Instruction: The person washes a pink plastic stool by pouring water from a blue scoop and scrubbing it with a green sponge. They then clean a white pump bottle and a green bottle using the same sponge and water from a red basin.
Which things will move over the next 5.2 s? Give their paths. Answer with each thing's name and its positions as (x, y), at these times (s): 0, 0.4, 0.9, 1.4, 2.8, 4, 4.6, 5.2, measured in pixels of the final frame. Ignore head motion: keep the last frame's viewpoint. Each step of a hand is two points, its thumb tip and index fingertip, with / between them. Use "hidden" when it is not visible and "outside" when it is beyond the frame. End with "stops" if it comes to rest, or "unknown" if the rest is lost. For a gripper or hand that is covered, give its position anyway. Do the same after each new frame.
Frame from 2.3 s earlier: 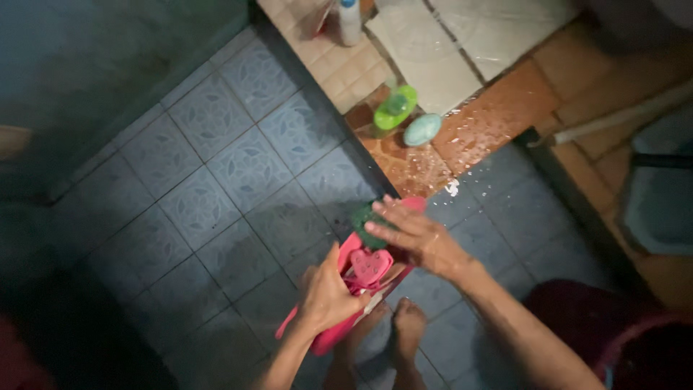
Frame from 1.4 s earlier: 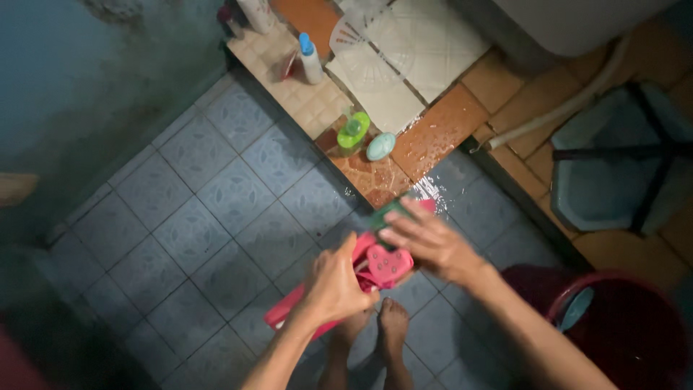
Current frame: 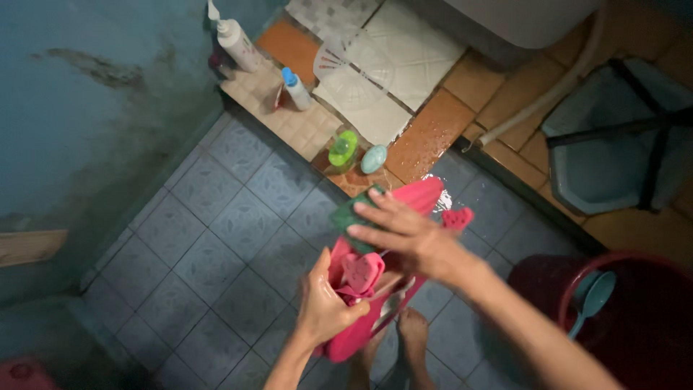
pink folding plastic stool: (384, 271) (366, 282) (368, 277) (355, 275) (527, 254) (491, 282) (566, 248) (564, 238)
green sponge: (357, 217) (391, 215) (424, 196) (395, 198) (376, 180) stops
blue water scoop: (592, 295) (592, 295) (592, 295) (592, 295) (567, 302) (635, 294) (692, 225) (669, 208)
left hand: (368, 299)/(346, 255) (361, 300)/(341, 259) (344, 322)/(316, 279) (334, 310)/(315, 281) (508, 284)/(499, 254) (513, 280)/(481, 247) (592, 266)/(557, 227) (585, 240)/(553, 219)
right hand: (392, 255)/(360, 225) (407, 259)/(379, 233) (440, 225)/(425, 190) (407, 207)/(397, 183) (574, 330)/(556, 330) (607, 358)/(616, 356) (622, 279)/(629, 277) (594, 244)/(594, 235)

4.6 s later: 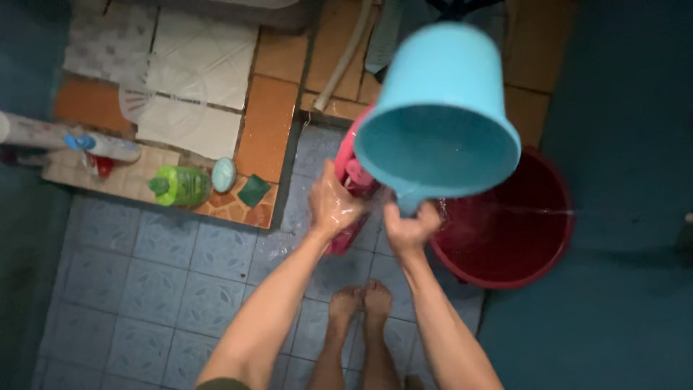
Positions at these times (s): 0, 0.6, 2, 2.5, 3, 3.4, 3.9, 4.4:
pink folding plastic stool: (353, 190) (345, 182) (251, 239) (21, 288) outside outside outside outside
blue water scoop: (440, 114) (438, 101) (439, 196) (439, 196) (439, 196) (439, 196) hidden hidden
left hand: (379, 193)/(339, 174) (362, 174)/(327, 171) (240, 308)/(179, 256) (20, 343)/outside outside outside outside outside
right hand: (393, 197)/(399, 192) (369, 175)/(367, 166) (337, 221)/(313, 122) (127, 262)/outside outside outside outside unknown

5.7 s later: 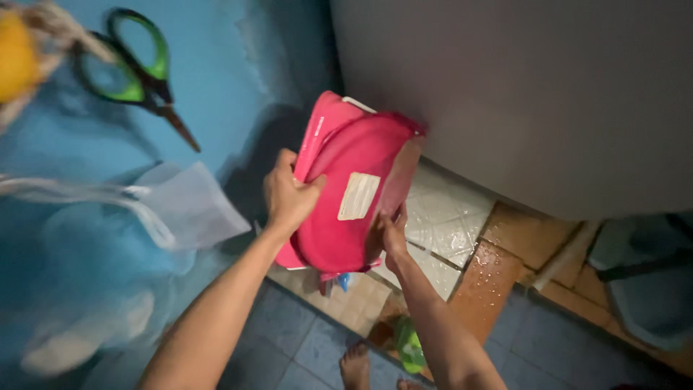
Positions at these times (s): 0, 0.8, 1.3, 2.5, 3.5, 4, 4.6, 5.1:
pink folding plastic stool: (349, 186) (331, 165) (332, 151) (325, 157) (333, 151) (326, 148) (322, 159) (322, 159)
left hand: (323, 174)/(301, 164) (306, 139)/(285, 129) (292, 143)/(285, 147) (294, 145)/(289, 121) (303, 165)/(291, 137) (298, 193)/(288, 163) (311, 334)/(290, 313) outside
right hand: (380, 215)/(402, 203) (391, 187)/(369, 197) (380, 181)/(361, 180) (372, 185)/(355, 178) (368, 184)/(359, 184) (385, 209)/(384, 210) (456, 289)/(461, 279) (484, 373)/(489, 362)

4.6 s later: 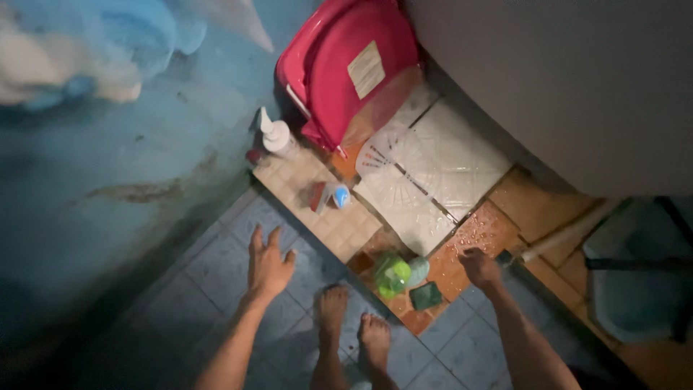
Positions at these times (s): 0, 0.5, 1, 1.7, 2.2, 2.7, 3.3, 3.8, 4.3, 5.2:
green sponge: (426, 296) (426, 296) (426, 296) (426, 296) (419, 308) (423, 304) (442, 300) (437, 309) (439, 313) (453, 334)
white bottle with blue pump: (340, 196) (340, 196) (340, 196) (340, 196) (335, 194) (346, 248) (392, 332) (426, 311) (428, 307) (430, 328)
left hand: (293, 253)/(277, 226) (303, 348)/(289, 328) (348, 374)/(336, 346) (343, 226)/(322, 209) (348, 199)/(324, 183) (354, 260)/(343, 239) (395, 349)/(390, 325) (417, 331)/(412, 308) (411, 302)/(401, 276) (431, 349)/(435, 338)
right hand: (453, 254)/(460, 247) (458, 342)/(464, 334) (418, 370)/(419, 358) (397, 295)/(409, 286) (417, 319)/(428, 312) (417, 314)/(429, 311) (438, 315)/(443, 308) (435, 327)/(446, 317) (434, 330)/(444, 319) (422, 358)/(436, 341)

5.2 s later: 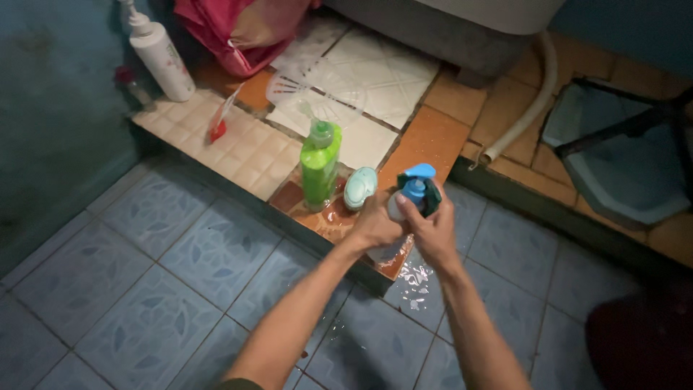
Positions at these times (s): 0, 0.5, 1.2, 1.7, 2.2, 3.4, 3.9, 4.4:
green sponge: (428, 195) (427, 208) (446, 227) (447, 227) (447, 232) (451, 202) (430, 200) (421, 209)
white bottle with blue pump: (401, 213) (390, 225) (397, 218) (398, 222) (399, 223) (409, 215) (395, 199) (401, 197)
left hand: (409, 219)/(409, 204) (407, 230)/(403, 217) (414, 233)/(403, 203) (412, 241)/(404, 205) (414, 241)/(404, 207) (418, 223)/(404, 181) (416, 195)/(395, 171) (420, 200)/(402, 175)
right hand: (395, 201)/(405, 176) (410, 205)/(411, 186) (429, 221)/(436, 204) (438, 216)/(430, 204) (443, 222)/(430, 209) (415, 196)/(436, 181) (407, 190)/(411, 176) (421, 198)/(416, 184)

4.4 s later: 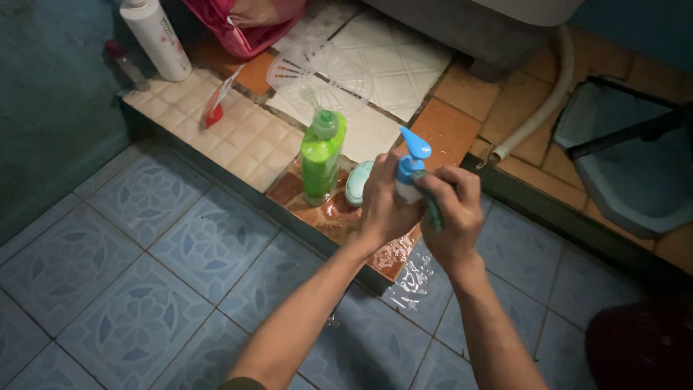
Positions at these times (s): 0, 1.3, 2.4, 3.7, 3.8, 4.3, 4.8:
green sponge: (430, 203) (466, 196) (461, 201) (469, 206) (459, 211) (454, 212) (464, 205)
white bottle with blue pump: (407, 190) (404, 220) (395, 232) (404, 201) (405, 197) (398, 188) (399, 196)
left hand: (428, 193)/(411, 166) (407, 231)/(424, 159) (375, 245)/(421, 218) (418, 212)/(412, 173) (420, 210)/(409, 169) (414, 195)/(405, 164) (417, 199)/(403, 172)
right hand: (430, 191)/(426, 176) (420, 193)/(448, 176) (432, 193)/(428, 181) (446, 185)/(451, 178) (442, 190)/(446, 183) (438, 185)/(447, 183) (466, 186)/(464, 166)

